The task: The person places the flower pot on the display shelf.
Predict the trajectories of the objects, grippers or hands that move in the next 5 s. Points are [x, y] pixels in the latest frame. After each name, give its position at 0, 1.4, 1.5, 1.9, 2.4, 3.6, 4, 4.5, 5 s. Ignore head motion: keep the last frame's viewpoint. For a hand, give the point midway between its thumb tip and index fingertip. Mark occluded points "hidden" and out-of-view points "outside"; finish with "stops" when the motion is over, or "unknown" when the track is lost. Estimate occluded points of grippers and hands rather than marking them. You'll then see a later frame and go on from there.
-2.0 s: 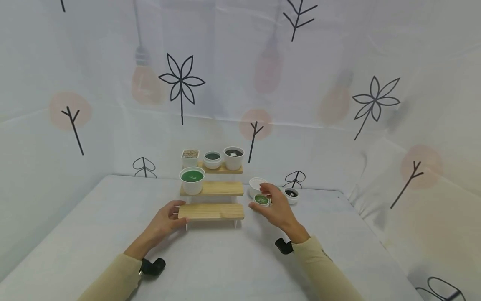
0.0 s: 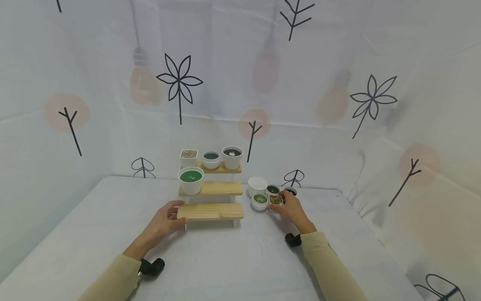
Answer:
square white pot with brown-green pebbles: [276, 202] [272, 193] [269, 192] [258, 192] [238, 185] [214, 181] stops
right hand: [281, 200] [277, 191] [274, 190] [263, 189] [243, 183] [217, 179] [218, 180] [234, 180] [255, 186]

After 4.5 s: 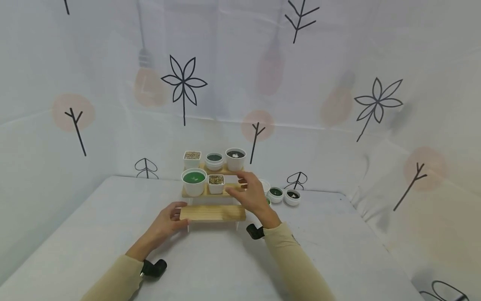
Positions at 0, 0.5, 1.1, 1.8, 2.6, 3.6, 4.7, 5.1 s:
small round white pot with light green top: [262, 204] [262, 204] [262, 204] [263, 203] [263, 204] [262, 192] [237, 182] [236, 183]
right hand: [237, 181] [258, 189] [269, 195] [269, 202] [268, 203] [267, 191] [242, 182] [242, 183]

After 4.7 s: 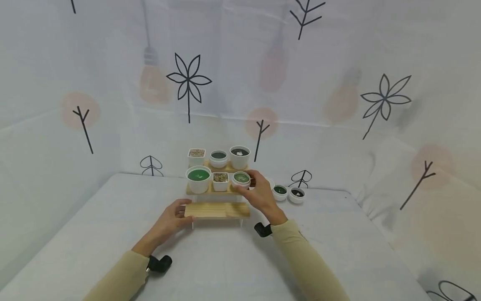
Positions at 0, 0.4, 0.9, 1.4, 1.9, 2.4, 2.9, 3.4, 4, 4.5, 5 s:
right hand: [246, 180] [246, 181] [265, 182] [287, 187] [298, 188] [303, 190] [302, 190] [301, 192] [302, 194] [308, 190] [306, 191]

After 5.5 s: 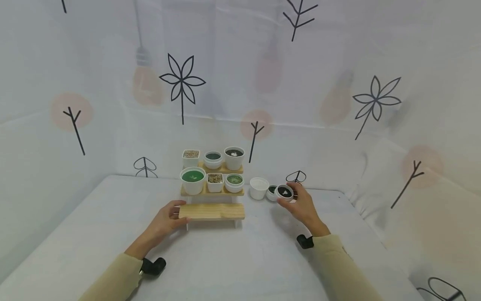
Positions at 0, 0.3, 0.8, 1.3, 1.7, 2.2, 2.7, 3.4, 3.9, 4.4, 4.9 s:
small round white pot with black top and white spot: [284, 194] [275, 196] [257, 202] [238, 203] [223, 203] [207, 205] [201, 205] stops
right hand: [289, 192] [280, 196] [261, 202] [242, 204] [227, 204] [211, 206] [205, 206] [204, 207] [214, 207] [239, 200] [269, 186]

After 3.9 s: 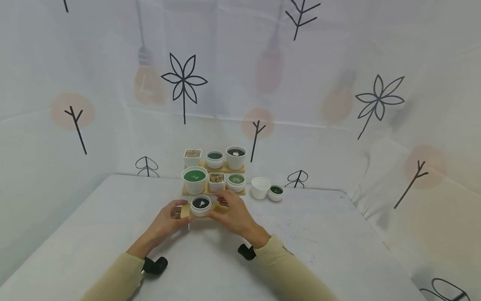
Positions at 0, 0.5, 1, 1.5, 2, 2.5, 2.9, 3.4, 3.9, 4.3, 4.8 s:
small round white pot with dark green top: [276, 193] [276, 193] [276, 193] [276, 193] [276, 193] [277, 192] [277, 193] [278, 192] [279, 194] [274, 197] [260, 200]
right hand: [216, 206] [241, 199] [270, 185] [282, 183] [282, 186] [281, 190] [281, 191] [283, 191] [284, 193] [278, 197] [264, 200]

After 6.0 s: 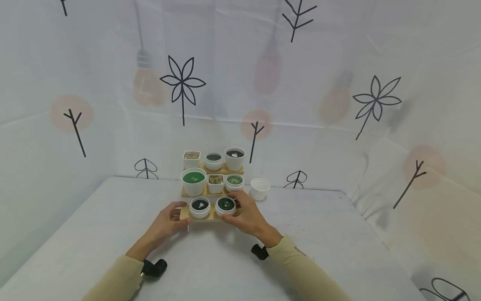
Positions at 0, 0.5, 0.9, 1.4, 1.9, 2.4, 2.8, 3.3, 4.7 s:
right hand: [230, 207] [227, 207] [227, 207] [233, 205] [246, 192] [256, 186] [261, 186] [265, 186] [268, 185]

